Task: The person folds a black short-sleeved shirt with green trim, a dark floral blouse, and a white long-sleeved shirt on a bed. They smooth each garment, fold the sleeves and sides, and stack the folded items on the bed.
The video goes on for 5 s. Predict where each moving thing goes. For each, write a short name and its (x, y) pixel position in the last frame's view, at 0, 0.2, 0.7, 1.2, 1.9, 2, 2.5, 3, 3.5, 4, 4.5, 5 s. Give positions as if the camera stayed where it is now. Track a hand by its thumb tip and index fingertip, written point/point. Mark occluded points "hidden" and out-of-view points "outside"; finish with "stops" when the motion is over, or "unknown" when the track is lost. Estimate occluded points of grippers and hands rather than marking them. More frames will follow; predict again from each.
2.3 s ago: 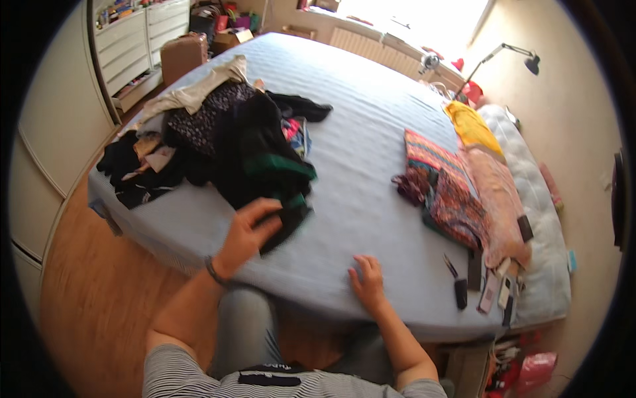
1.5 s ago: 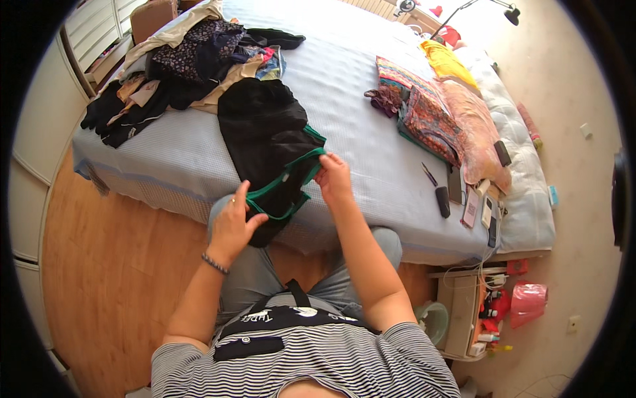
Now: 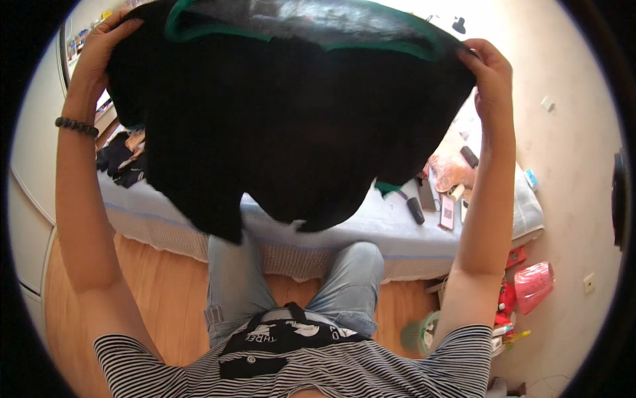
black short-sleeved shirt with green trim: (283, 124) (283, 143) (283, 207) (280, 228) (279, 221) (279, 218) (272, 227) (272, 224) (274, 226) (276, 218) (284, 246) (288, 243)
left hand: (135, 27)/(142, 17) (125, 11)/(137, 4) (206, 108)/(202, 112) (228, 153)/(226, 152) (183, 179)/(176, 174) (183, 179)/(173, 173) (182, 205)/(177, 202) (210, 274)/(209, 271) (203, 276)/(213, 278) (166, 246)/(174, 239) (206, 316)/(209, 312) (198, 276)/(198, 269)
right hand: (459, 46)/(457, 41) (474, 52)/(469, 49) (363, 110)/(372, 113) (339, 167)/(346, 163) (366, 190)/(371, 186) (366, 188)/(373, 181) (359, 212)/(358, 201) (290, 290)/(304, 283) (319, 245)/(322, 247) (353, 223)/(351, 220) (364, 298)/(361, 294) (368, 268)/(371, 265)

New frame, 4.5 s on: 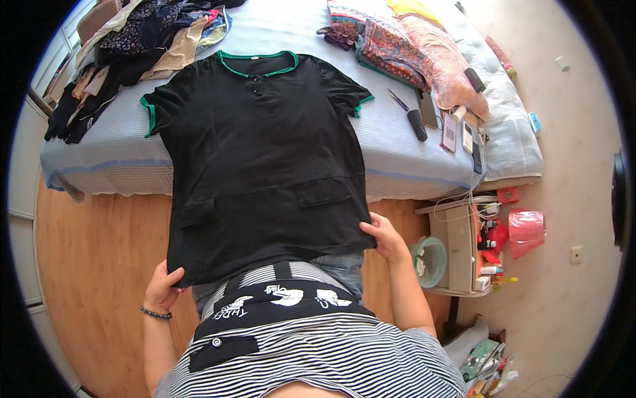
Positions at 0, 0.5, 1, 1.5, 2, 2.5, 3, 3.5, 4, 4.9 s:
black short-sleeved shirt with green trim: (263, 164) (268, 159) (268, 159) (268, 159) (268, 158) (277, 144) (275, 144) (262, 156) (252, 150) (280, 145)
left hand: (182, 270)/(185, 261) (166, 220)/(164, 211) (251, 231)/(259, 208) (282, 197)/(284, 170) (285, 204)/(292, 179) (286, 206)/(290, 182) (284, 206)/(291, 180) (198, 233)/(203, 234) (182, 254)/(179, 243) (251, 253)/(254, 235)
right hand: (362, 225)/(357, 219) (365, 186)/(368, 183) (341, 179)/(343, 171) (299, 191)/(302, 178) (365, 95)/(371, 104) (377, 81)/(382, 78) (344, 124)/(354, 110) (201, 144)/(193, 129) (166, 116)/(170, 96) (250, 80)/(251, 73)

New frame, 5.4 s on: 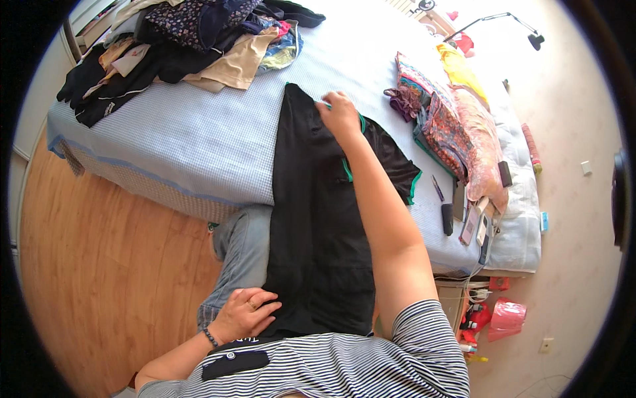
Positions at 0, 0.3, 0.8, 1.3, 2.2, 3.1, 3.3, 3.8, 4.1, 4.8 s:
black short-sleeved shirt with green trim: (323, 209) (321, 213) (334, 237) (340, 255) (324, 226) (325, 223) (326, 222) (330, 227) (328, 223) (320, 228)
left hand: (271, 319)/(279, 307) (271, 320)/(279, 307) (273, 319)/(257, 320) (245, 327)/(237, 309) (281, 103)/(291, 117) (296, 120)/(293, 101) (285, 116)/(288, 96) (330, 155)/(316, 118) (341, 180)/(335, 147) (352, 133)/(347, 140)
right hand: (318, 105)/(326, 100) (319, 101)/(332, 90) (284, 336)/(281, 315) (304, 334)/(298, 320) (302, 194)/(307, 185) (307, 198)/(308, 187) (290, 199)/(290, 196) (403, 191)/(416, 192) (401, 183)/(407, 185) (355, 292)/(359, 288)

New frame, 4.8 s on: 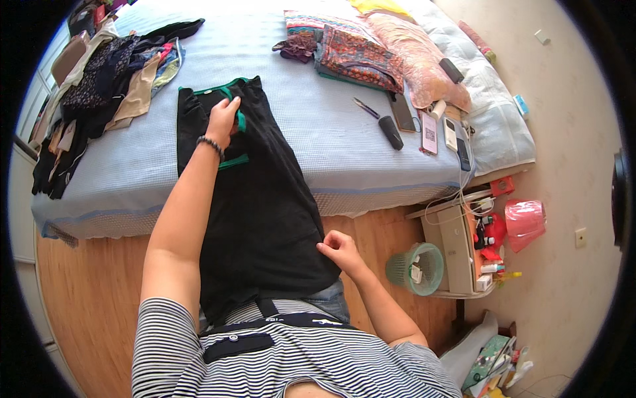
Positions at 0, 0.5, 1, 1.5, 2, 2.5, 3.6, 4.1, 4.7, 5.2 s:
black short-sleeved shirt with green trim: (253, 194) (238, 197) (237, 198) (237, 186) stops
left hand: (239, 97)/(239, 106) (221, 84)/(225, 93) (212, 108)/(208, 102) (225, 124)/(231, 121) (233, 147)/(235, 140) (220, 152)/(225, 143) (219, 159)/(215, 155) (214, 156)/(212, 153) (215, 157)/(212, 154) (218, 145)/(214, 144)
right hand: (317, 244)/(322, 239) (311, 276)/(308, 252) (284, 278)/(282, 266) (270, 84)/(254, 103) (242, 99)/(255, 99) (255, 93)/(254, 95) (246, 121)/(243, 117) (244, 127)/(239, 113) (244, 153)/(243, 123) (253, 136)/(257, 125)

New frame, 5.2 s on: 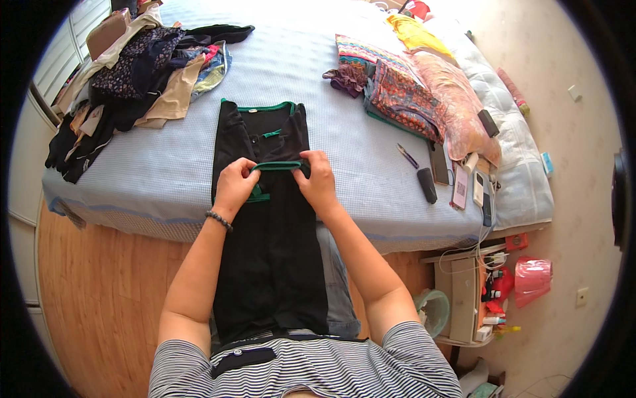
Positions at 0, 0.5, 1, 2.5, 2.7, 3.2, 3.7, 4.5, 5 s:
black short-sleeved shirt with green trim: (266, 217) (266, 217) (266, 218) (267, 215) (267, 215) (266, 215) (266, 215) (266, 221) (267, 190)
left hand: (257, 171)/(253, 169) (249, 158)/(246, 152) (254, 169)/(249, 149) (247, 201)/(253, 195) (251, 201)/(253, 194) (245, 224)/(250, 200) (223, 324)/(250, 323) (210, 328)/(238, 336) (220, 210)/(242, 212)
right hand: (296, 169)/(303, 159) (277, 190)/(280, 186) (284, 167)/(288, 157) (293, 115)/(298, 114) (291, 115)/(302, 108) (285, 164)/(292, 140) (327, 313)/(302, 309) (349, 310)/(334, 312) (316, 214)/(310, 203)

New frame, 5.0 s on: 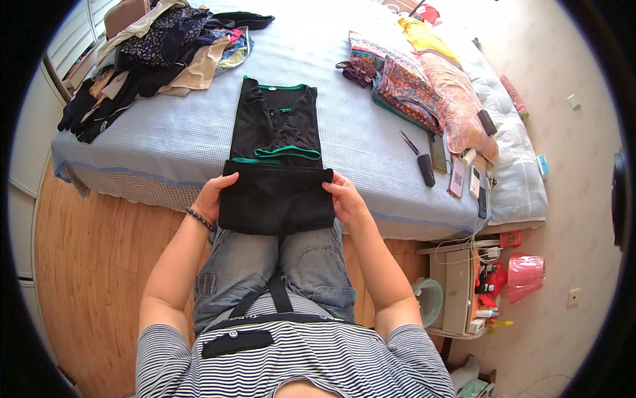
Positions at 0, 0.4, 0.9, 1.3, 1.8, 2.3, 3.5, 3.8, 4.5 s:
left hand: (235, 171)/(255, 175) (238, 167)/(247, 169) (244, 199)/(244, 182) (236, 225)/(231, 190) (233, 232)/(233, 207) (261, 203)/(259, 182) (254, 227)/(259, 196) (247, 216)/(255, 204) (235, 114)/(235, 101)
right hand: (324, 182)/(319, 172) (326, 173)/(325, 163) (319, 204)/(328, 188) (324, 229)/(323, 217) (324, 233)/(328, 212) (299, 212)/(301, 192) (304, 226)/(300, 201) (318, 217)/(312, 198) (347, 141)/(353, 124)

